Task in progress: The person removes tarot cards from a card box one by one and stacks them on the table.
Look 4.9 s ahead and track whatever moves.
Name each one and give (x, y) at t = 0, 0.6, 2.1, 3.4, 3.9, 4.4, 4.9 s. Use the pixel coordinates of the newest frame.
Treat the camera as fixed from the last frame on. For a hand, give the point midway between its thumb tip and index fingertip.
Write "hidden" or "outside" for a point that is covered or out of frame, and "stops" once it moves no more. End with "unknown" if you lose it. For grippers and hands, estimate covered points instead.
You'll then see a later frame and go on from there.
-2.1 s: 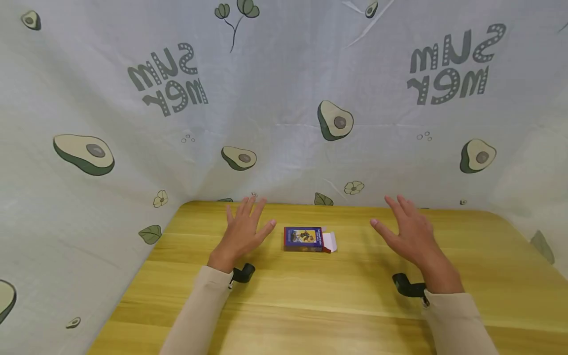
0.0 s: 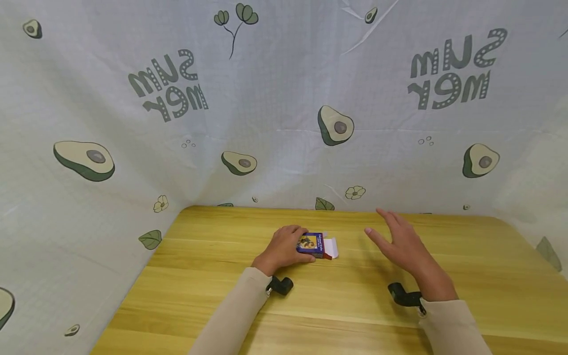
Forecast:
right hand: (384, 222) (371, 223) (344, 227) (338, 234) (340, 233) (342, 235) (345, 235)

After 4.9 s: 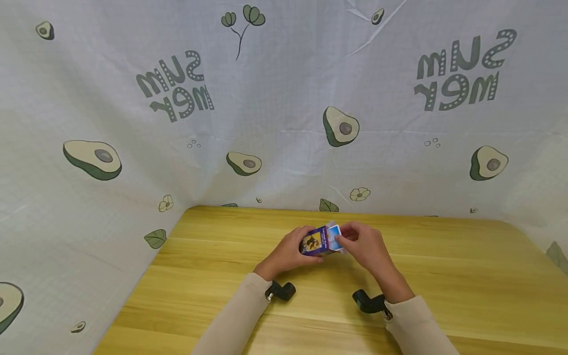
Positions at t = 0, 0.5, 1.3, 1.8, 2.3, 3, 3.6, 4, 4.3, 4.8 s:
tarot card with blue sky and pale figure: (334, 237) (335, 236) (343, 229) (354, 226) (366, 222) (373, 227) (380, 240) (381, 246) (381, 249) (379, 251)
right hand: (349, 236) (354, 232) (371, 223) (384, 219) (398, 215) (404, 215) (401, 221) (398, 229) (396, 232) (395, 237)

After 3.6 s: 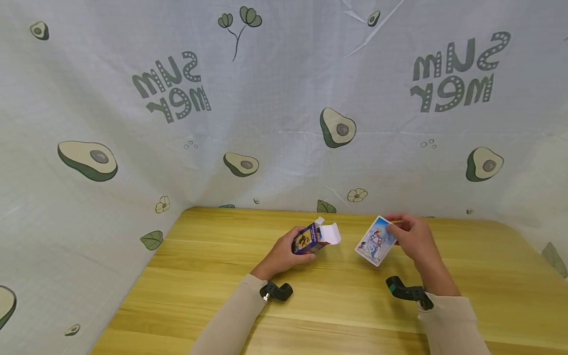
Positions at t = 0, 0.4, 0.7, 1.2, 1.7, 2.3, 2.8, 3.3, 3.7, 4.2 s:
tarot card with blue sky and pale figure: (377, 241) (378, 246) (378, 248) (378, 251) (372, 257) (371, 261) (371, 262) stops
right hand: (398, 222) (395, 230) (393, 233) (392, 238) (386, 243) (385, 248) (384, 250) (383, 251) (383, 251) (387, 232)

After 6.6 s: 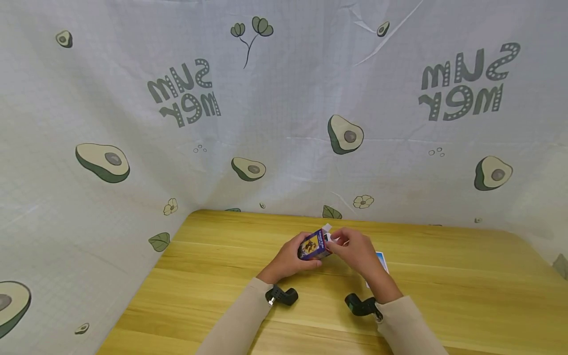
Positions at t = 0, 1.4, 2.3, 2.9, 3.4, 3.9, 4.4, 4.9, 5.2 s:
tarot card with blue-robed figure: hidden (332, 239) (336, 238) (342, 237) (348, 236) (356, 235) (365, 239) (375, 253) (377, 257)
right hand: (341, 243) (350, 239) (359, 235) (369, 233) (378, 234) (388, 232) (395, 234) (399, 238) (398, 242)

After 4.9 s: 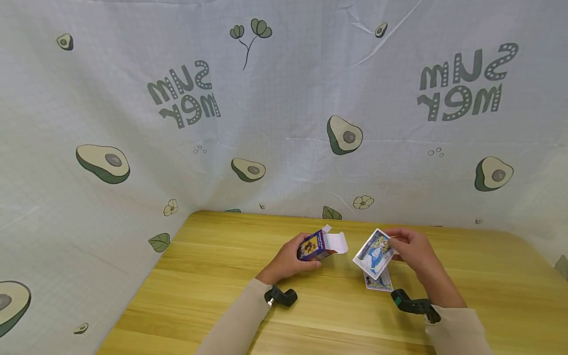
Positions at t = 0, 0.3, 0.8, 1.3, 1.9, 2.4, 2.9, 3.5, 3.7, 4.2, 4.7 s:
tarot card with blue-robed figure: (375, 253) (377, 257) (378, 264) (380, 269) (379, 270) (378, 271) (379, 271) (378, 271) (378, 271) (376, 273) (374, 273)
right hand: (398, 239) (397, 242) (398, 248) (395, 250) (392, 252) (390, 254) (389, 255) (388, 254) (386, 255) (387, 258) (389, 259)

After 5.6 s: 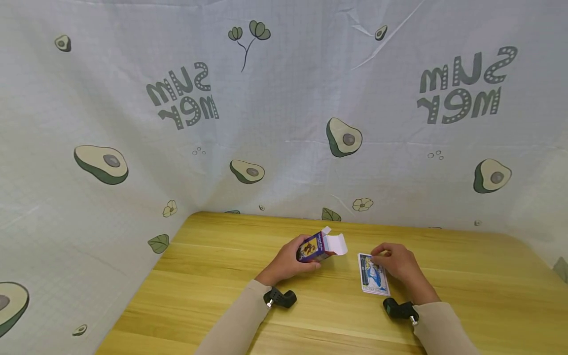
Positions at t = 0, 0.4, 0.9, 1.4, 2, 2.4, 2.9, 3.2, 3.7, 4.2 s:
right hand: (385, 259) (384, 261) (383, 261) (376, 264) (371, 275) (372, 276) (371, 277) (369, 262) (357, 237) (344, 241)

